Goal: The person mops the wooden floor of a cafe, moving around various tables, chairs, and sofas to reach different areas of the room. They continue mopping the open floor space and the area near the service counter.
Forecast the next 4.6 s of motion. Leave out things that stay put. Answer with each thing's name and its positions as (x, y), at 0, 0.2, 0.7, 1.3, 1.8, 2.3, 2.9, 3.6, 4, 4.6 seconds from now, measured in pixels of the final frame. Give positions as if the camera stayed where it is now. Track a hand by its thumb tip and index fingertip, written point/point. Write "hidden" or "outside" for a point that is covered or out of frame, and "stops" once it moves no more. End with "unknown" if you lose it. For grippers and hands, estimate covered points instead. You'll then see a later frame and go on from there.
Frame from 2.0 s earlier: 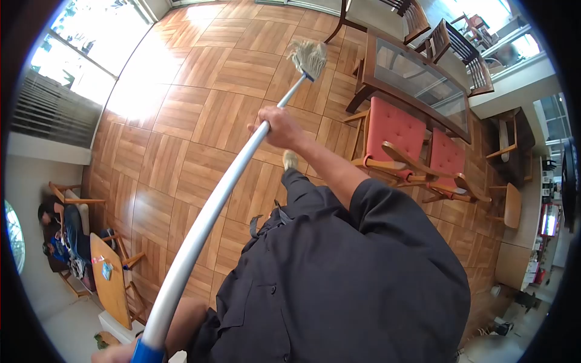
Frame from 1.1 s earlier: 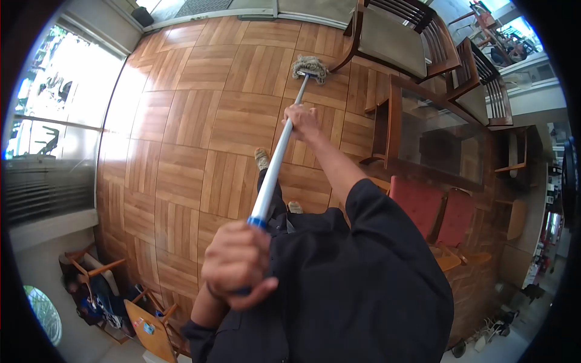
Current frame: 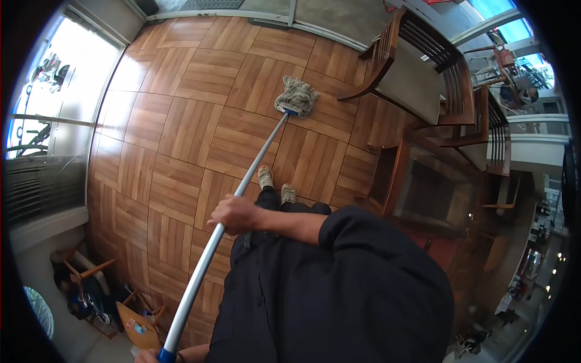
string mop with silver and blue handle: (221, 230) (236, 201) (229, 176) (126, 252) (153, 262) (286, 267) (198, 265) (141, 293) (214, 310) (259, 330)
left hand: outside outside/(191, 358) (202, 276)/(192, 273) (124, 358)/(120, 356) outside outside/(167, 362) (122, 362)/(123, 355) outside outside outside
right hand: (215, 226)/(225, 222) (234, 189)/(234, 189) (240, 155)/(245, 149) (141, 221)/(147, 221) (164, 234)/(166, 232) (275, 230)/(284, 230) (219, 216)/(227, 217) (156, 263)/(157, 261) (216, 269)/(218, 268) (269, 273)/(276, 275)

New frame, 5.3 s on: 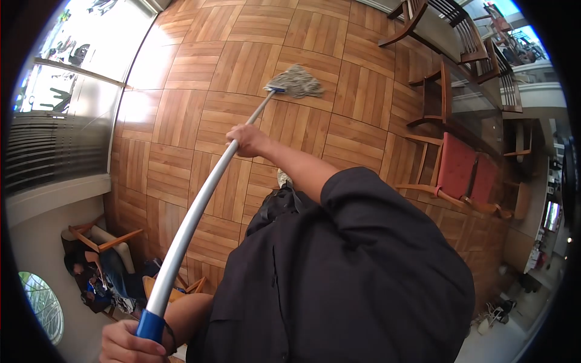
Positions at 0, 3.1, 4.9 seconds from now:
string mop with silver and blue handle: (231, 151) (394, 324) hidden
right hand: (232, 147)/(234, 145) (370, 286)/(373, 287) unknown

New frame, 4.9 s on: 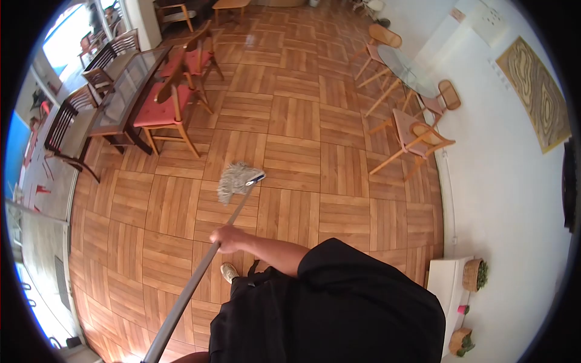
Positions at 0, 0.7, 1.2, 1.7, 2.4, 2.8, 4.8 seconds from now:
string mop with silver and blue handle: hidden (329, 215) (176, 236) (126, 291) (325, 244) (369, 242) (394, 207)

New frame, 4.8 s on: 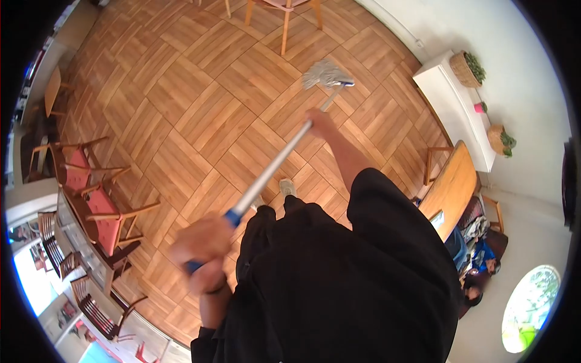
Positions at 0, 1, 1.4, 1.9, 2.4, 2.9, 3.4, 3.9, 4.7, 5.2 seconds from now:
string mop with silver and blue handle: (304, 130) (276, 102) (376, 41) (290, 86) (380, 41) (418, 29) (395, 27) (362, 20) (423, 30) (382, 22)
left hand: (215, 265)/(215, 263) (78, 293)/(98, 269) (376, 38)/(374, 41) (163, 137)/(165, 151) unknown
right hand: (305, 125)/(309, 121) (270, 126)/(268, 125) (365, 55)/(368, 50) (281, 104)/(287, 101) unknown

